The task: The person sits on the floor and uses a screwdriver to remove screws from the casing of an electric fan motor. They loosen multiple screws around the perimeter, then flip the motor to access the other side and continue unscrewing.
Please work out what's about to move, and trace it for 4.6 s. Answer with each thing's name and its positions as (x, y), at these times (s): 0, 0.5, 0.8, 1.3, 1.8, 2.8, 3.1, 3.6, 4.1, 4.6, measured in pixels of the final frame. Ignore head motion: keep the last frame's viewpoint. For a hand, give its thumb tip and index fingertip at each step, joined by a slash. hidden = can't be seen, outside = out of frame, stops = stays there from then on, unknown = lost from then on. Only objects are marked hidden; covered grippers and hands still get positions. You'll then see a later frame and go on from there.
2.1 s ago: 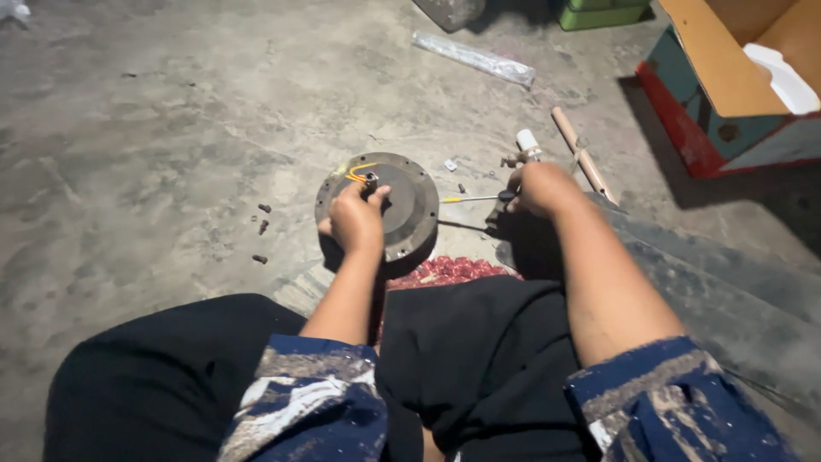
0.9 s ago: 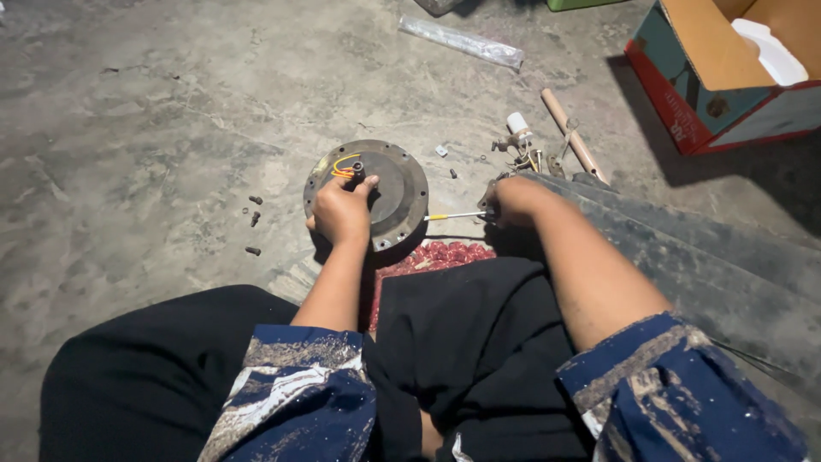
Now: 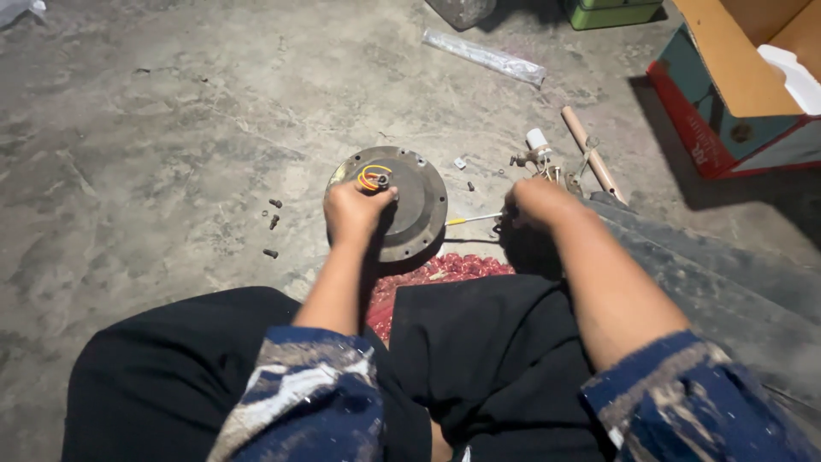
screwdriver with yellow band: (489, 216) (486, 200) (489, 183) (505, 225) (489, 218) (484, 224) (486, 184) (487, 209) (478, 222) (476, 218)
left hand: (391, 191)/(371, 193) (384, 177)/(379, 167) (386, 178)/(380, 168) (391, 178)/(383, 172) (389, 178)/(381, 175) (403, 216)/(366, 181) (423, 218)/(363, 185) (406, 163)/(393, 149) (391, 173)/(385, 164) (376, 174)/(367, 165)
right hand: (522, 227)/(510, 212) (518, 207)/(522, 195) (518, 174)/(516, 171) (533, 245)/(531, 234) (530, 229)/(517, 221) (496, 222)/(510, 233) (519, 183)/(509, 182) (510, 221)/(509, 217) (507, 246)/(499, 236) (509, 231)/(506, 223)

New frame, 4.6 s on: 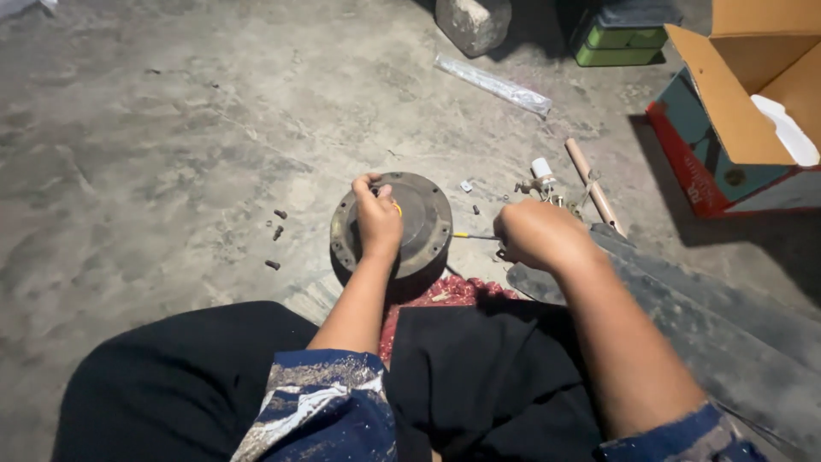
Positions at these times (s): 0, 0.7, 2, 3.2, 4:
round dark fan motor: (391, 228) (426, 222) (387, 224) (389, 230) (380, 220)
screwdriver with yellow band: (486, 237) (569, 125) (412, 189) (416, 184) (398, 172)
left hand: (387, 188)/(379, 179) (369, 180)/(356, 184) (390, 187)/(368, 161) (383, 182)/(373, 164) (367, 173)/(372, 161)
right hand: (518, 252)/(514, 244) (615, 180)/(612, 136) (392, 223)/(396, 191) (393, 212)/(398, 188) (376, 174)/(387, 195)

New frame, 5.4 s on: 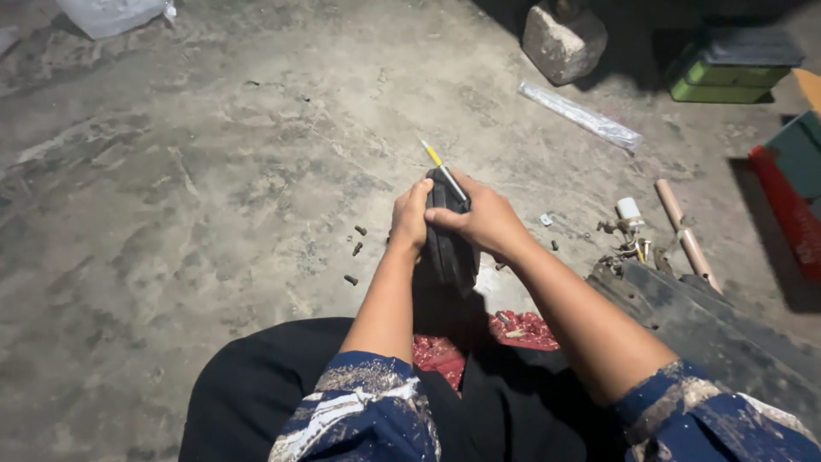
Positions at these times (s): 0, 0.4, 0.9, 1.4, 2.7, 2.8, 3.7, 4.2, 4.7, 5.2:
round dark fan motor: (448, 231) (440, 226) (483, 227) (534, 198) (514, 208) (511, 200) (535, 159) (537, 158) (537, 161) (548, 159)
screwdriver with yellow band: (448, 176) (428, 229) (482, 232) (581, 166) (551, 174) (539, 167) (564, 133) (577, 129) stops
left hand: (424, 181)/(441, 187) (400, 185)/(419, 190) (466, 181)/(472, 170) (534, 207)/(544, 180) (519, 177)/(492, 150) (519, 152)/(496, 136) (533, 128)/(541, 112) (509, 147)/(508, 124) (499, 135)/(490, 110) (551, 126)/(557, 110)
right hand: (431, 218)/(443, 174) (437, 273)/(429, 213) (464, 278)/(495, 187) (552, 201)/(564, 169) (528, 198)/(535, 165) (522, 190)/(531, 160) (532, 145)/(555, 115) (558, 128)/(563, 119) (566, 129)/(561, 128) (558, 133)/(568, 119)

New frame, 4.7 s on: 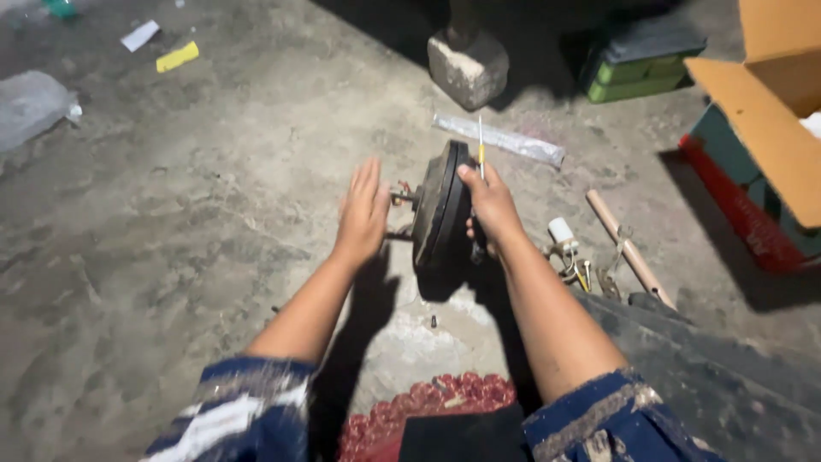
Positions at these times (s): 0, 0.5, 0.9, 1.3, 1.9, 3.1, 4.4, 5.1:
round dark fan motor: (443, 208) (452, 205) (441, 211) (447, 200) (466, 193) (442, 197) (366, 341) (372, 322)
screwdriver with yellow band: (481, 168) (475, 168) (473, 169) (477, 166) (520, 173) (455, 154) (379, 288) (464, 290)
left hand: (392, 189)/(381, 160) (444, 172)/(450, 150) (419, 229)/(420, 193) (431, 172)/(431, 149) (474, 227)/(485, 199) (415, 205)/(390, 196) (294, 316)/(303, 313) (295, 333)/(293, 332)
right hand: (463, 170)/(463, 164) (456, 176)/(469, 153) (453, 176)/(464, 156) (454, 174)/(462, 160) (515, 169)/(502, 177) (440, 172)/(460, 171) (372, 337)/(375, 307) (458, 322)/(457, 317)

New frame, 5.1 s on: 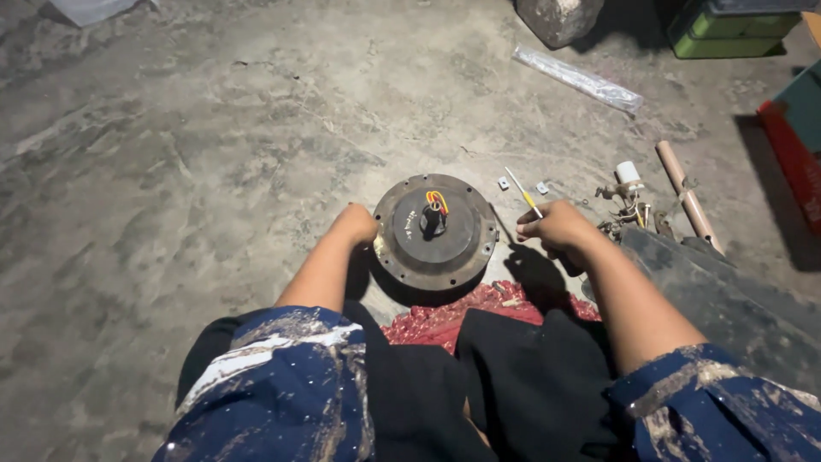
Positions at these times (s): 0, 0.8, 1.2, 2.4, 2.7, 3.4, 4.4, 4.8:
round dark fan motor: (434, 234) (420, 249) (423, 242) (429, 247) (430, 240) (428, 234) (399, 208) (421, 216)
screwdriver with yellow band: (532, 205) (491, 223) (499, 218) (502, 221) (512, 201) (478, 213) (476, 191) (485, 212)
left hand: (367, 231)/(364, 230) (371, 220)/(380, 215) (373, 213)/(381, 204) (385, 219)/(381, 208) (385, 213)/(381, 213) (379, 195)/(384, 205) (372, 172)/(371, 152) (417, 191)/(403, 157)
right hand: (523, 232)/(521, 230) (473, 245)/(471, 240) (476, 242)/(481, 231) (481, 231)/(479, 237) (483, 221)/(491, 212) (461, 228)/(465, 213) (459, 184)/(450, 197) (471, 210)/(461, 219)

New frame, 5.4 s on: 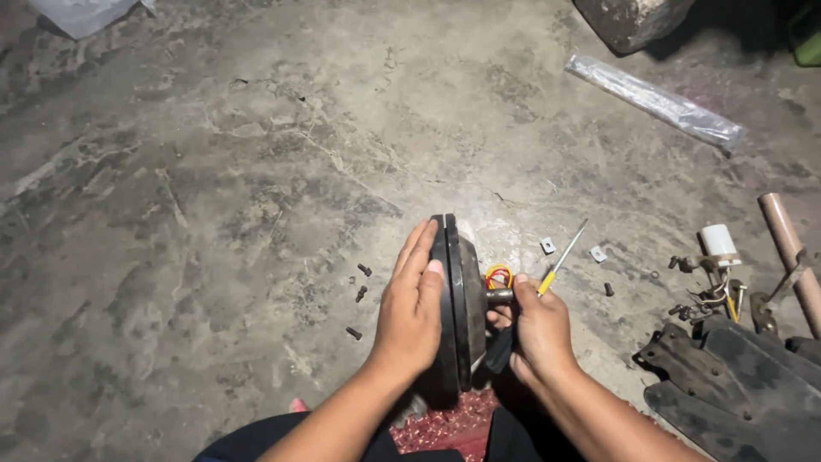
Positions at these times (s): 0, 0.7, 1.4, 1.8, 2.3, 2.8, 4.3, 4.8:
round dark fan motor: (453, 304) (442, 295) (454, 299) (455, 299) (466, 286) (467, 284) (430, 288) (427, 279)
screwdriver with yellow band: (544, 286) (520, 266) (496, 278) (498, 273) (504, 259) (503, 256) (470, 263) (461, 249)
left hand: (433, 264)/(432, 224) (410, 245)/(414, 211) (431, 254)/(434, 221) (435, 254)/(431, 217) (461, 266)/(442, 218) (464, 275)/(438, 221) (399, 229)/(396, 199) (392, 207)/(386, 191)
right hand: (521, 276)/(505, 283) (488, 286)/(525, 249) (462, 293)/(470, 254) (467, 290)/(475, 250) (488, 270)/(489, 242) (487, 261)/(483, 236) (452, 282)/(459, 252) (449, 252)/(455, 244)

